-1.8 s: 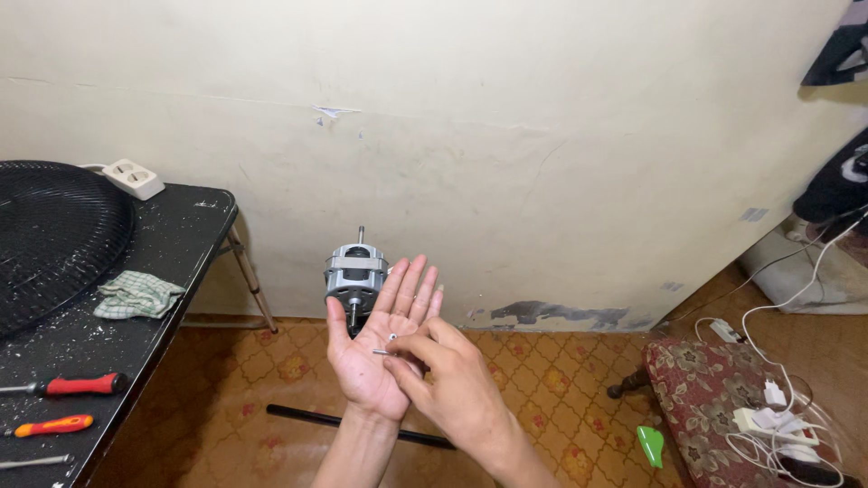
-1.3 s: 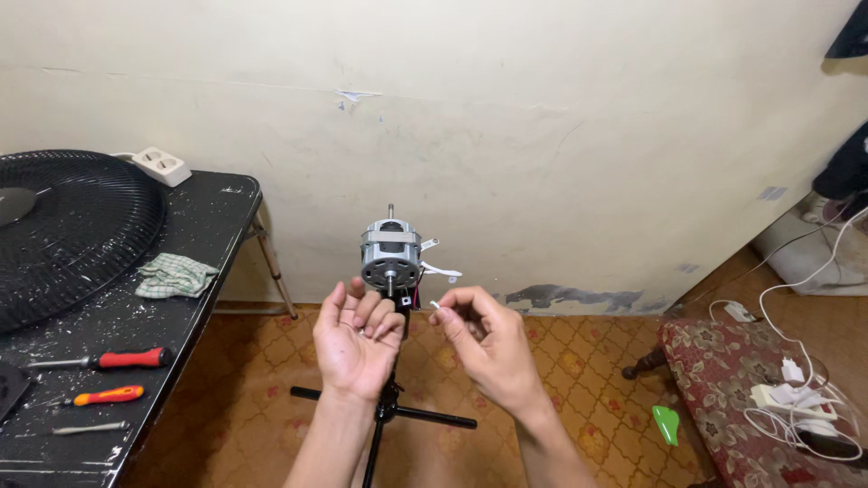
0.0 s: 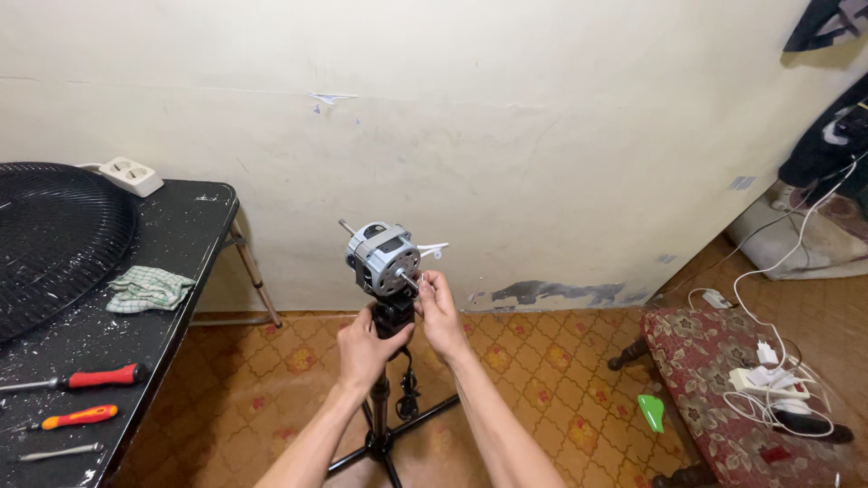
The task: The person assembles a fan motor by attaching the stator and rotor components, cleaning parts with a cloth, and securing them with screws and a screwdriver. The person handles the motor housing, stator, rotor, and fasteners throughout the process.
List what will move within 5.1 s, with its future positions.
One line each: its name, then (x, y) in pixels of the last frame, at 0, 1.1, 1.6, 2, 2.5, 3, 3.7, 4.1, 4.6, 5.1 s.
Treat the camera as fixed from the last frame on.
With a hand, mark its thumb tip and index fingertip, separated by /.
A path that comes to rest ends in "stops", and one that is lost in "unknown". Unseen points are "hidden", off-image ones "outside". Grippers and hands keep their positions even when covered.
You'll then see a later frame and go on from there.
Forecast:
silver fan motor on black stand: (382, 258) (416, 293) (431, 279) (430, 279) (433, 281) (430, 292) (423, 290) (414, 290) (425, 287) (425, 287)
left hand: (409, 324)/(383, 304) (411, 322)/(382, 286) (439, 323)/(412, 286) (440, 324)/(413, 286) (446, 323)/(416, 285) (358, 292)/(380, 281) (306, 271)/(356, 237) (295, 274)/(352, 230) (271, 287)/(338, 243) (300, 302)/(329, 295)
right hand: (422, 282)/(416, 281) (428, 308)/(435, 301) (440, 309)/(445, 299) (437, 304)/(442, 294) (441, 302)/(445, 292) (445, 303)/(431, 277) (438, 314)/(425, 281) (414, 316)/(406, 293) (341, 339)/(335, 319) (324, 305)/(319, 294)

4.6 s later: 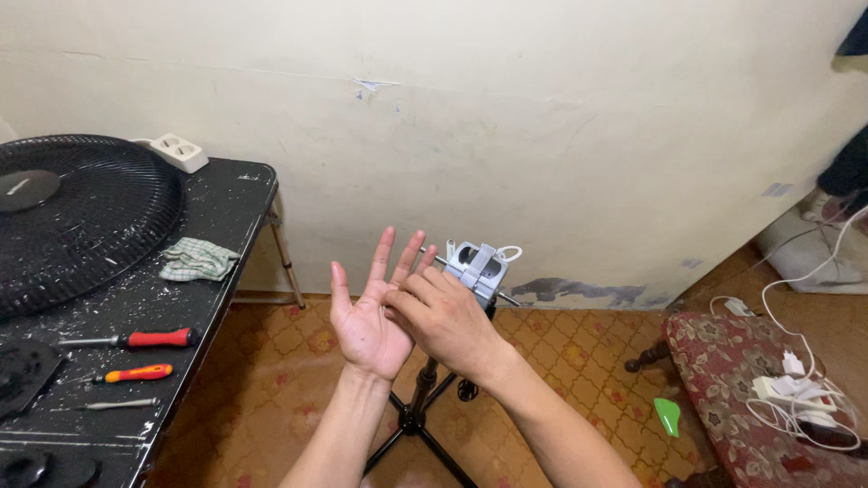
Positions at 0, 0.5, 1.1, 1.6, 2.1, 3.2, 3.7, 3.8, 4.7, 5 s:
orange and red screwdriver: (133, 374) (133, 374) (133, 374) (133, 374) (129, 369) (225, 308) (432, 320) (505, 325) (513, 321) (513, 322)
left hand: (330, 263)/(393, 226) (354, 280)/(380, 275) (357, 293)/(373, 301) (263, 313)/(278, 315) outside/(1, 388) (160, 326)/(175, 314) (315, 321)/(323, 321) (243, 314)/(253, 306) (425, 276)/(430, 270) (435, 278)/(440, 273)
right hand: (392, 319)/(388, 299) (381, 284)/(378, 273) (367, 304)/(363, 289) (287, 320)/(283, 292) (171, 375)/(160, 361) (256, 325)/(235, 295) (457, 347)/(437, 313) (521, 350)/(505, 314) (517, 341)/(509, 309) (516, 341)/(509, 309)

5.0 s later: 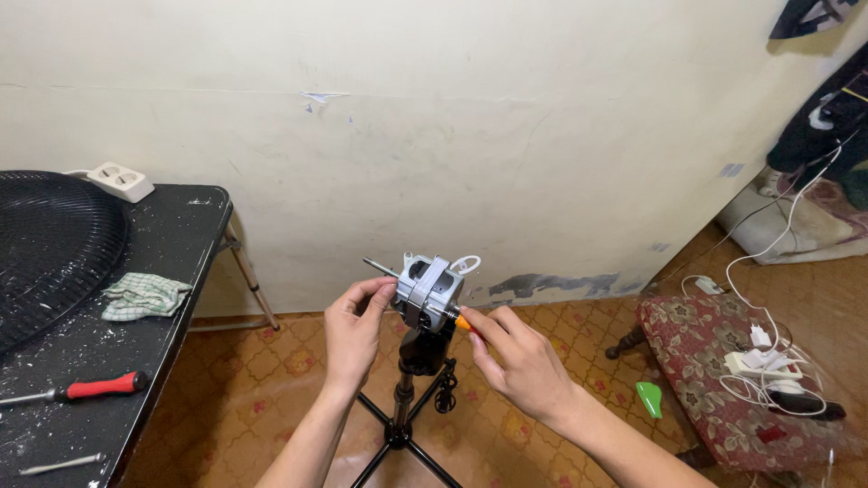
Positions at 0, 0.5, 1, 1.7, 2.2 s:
left hand: (390, 287)/(395, 281) (390, 283)/(395, 279) (403, 283)/(404, 280) (411, 307)/(405, 284) (432, 303)/(415, 283)

